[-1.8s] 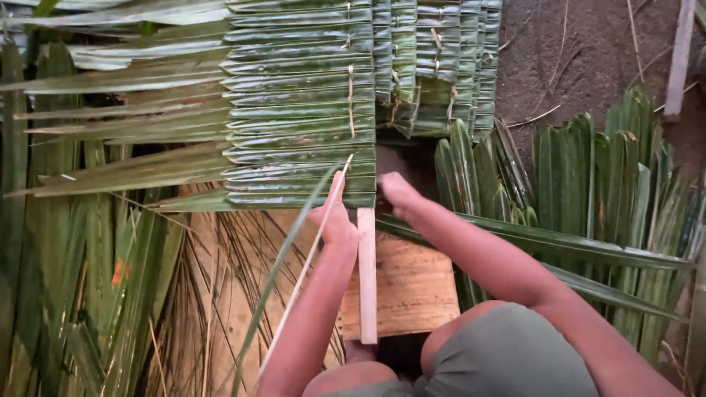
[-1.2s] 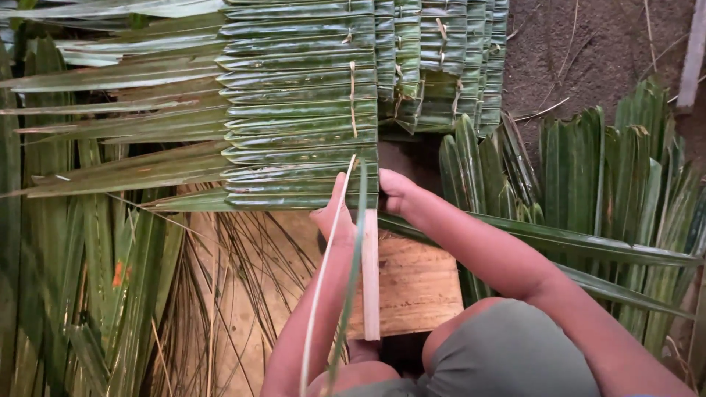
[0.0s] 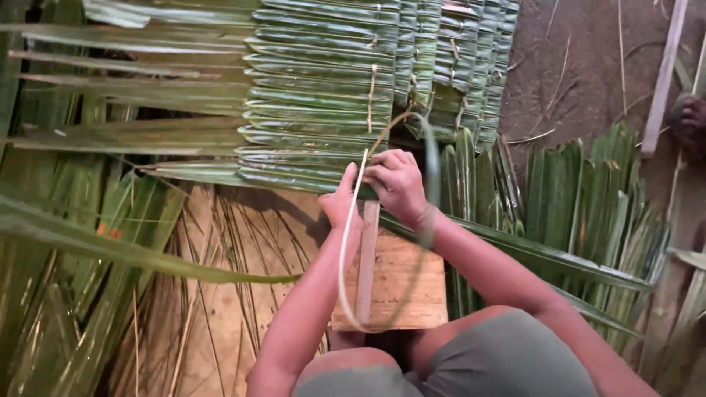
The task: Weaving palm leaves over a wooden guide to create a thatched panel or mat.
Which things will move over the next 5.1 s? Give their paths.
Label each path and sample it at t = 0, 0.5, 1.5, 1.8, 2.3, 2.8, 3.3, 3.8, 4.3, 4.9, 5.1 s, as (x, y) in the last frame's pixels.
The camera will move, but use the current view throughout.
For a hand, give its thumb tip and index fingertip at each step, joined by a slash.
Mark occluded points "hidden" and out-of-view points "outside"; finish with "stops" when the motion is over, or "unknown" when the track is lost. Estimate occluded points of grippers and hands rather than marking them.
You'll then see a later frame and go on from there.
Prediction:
thin palm stitching strip: (370, 329) (373, 212) (407, 135) (405, 152) (396, 167) (372, 175) (371, 166) (306, 252) (360, 197) (359, 199) (352, 209)
right hand: (361, 176)/(363, 176) (388, 246)/(383, 246) (324, 146)/(324, 137) (327, 149)/(328, 142) (329, 157)/(330, 150) (326, 155)/(328, 151) (382, 182)/(369, 177) (376, 285)/(355, 265) (363, 198)/(368, 206) (368, 206)/(360, 204) (351, 211)/(366, 224)

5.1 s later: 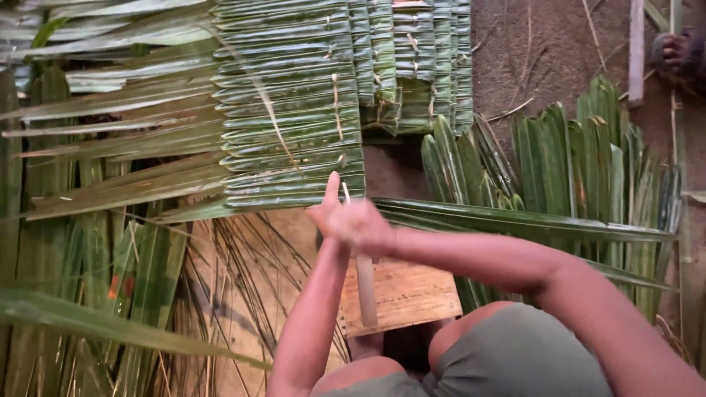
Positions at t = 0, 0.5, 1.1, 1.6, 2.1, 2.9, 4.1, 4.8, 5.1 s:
thin palm stitching strip: (336, 221) (344, 252) (287, 151) stops
long green palm leaf: (618, 275) (618, 275) (618, 275) (425, 213) (411, 270) (393, 257) (357, 271) (355, 273) (352, 267)
long green palm leaf: (524, 223) (524, 223) (524, 223) (524, 223) (524, 223) (456, 229) (378, 250) (382, 254) (380, 248)
left hand: (338, 172)/(334, 180) (345, 158)/(331, 173) (292, 225)/(299, 218) (278, 251)/(288, 242) (370, 285)/(370, 263) (340, 258)/(323, 246) (335, 252)/(327, 244) (332, 251)/(316, 239) (324, 248)/(305, 236)
right hand: (330, 225)/(349, 235) (347, 268)/(370, 282) (442, 237)/(446, 215) (456, 241)/(460, 228) (415, 289)/(410, 272) (454, 238)/(449, 223) (364, 252)/(365, 246) (364, 256)/(364, 246) (362, 250)/(362, 234)

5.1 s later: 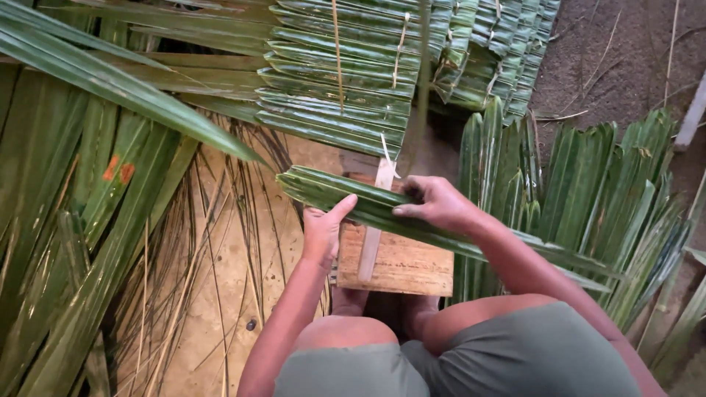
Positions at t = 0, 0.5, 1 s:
long green palm leaf: (425, 233) (426, 198) (419, 194)
long green palm leaf: (436, 222) (437, 188) (430, 183)
left hand: (360, 204)/(342, 186) (338, 166)/(326, 160) (325, 159)/(316, 158)
right hand: (398, 218)/(401, 201) (403, 189)/(409, 176) (399, 181)/(403, 170)

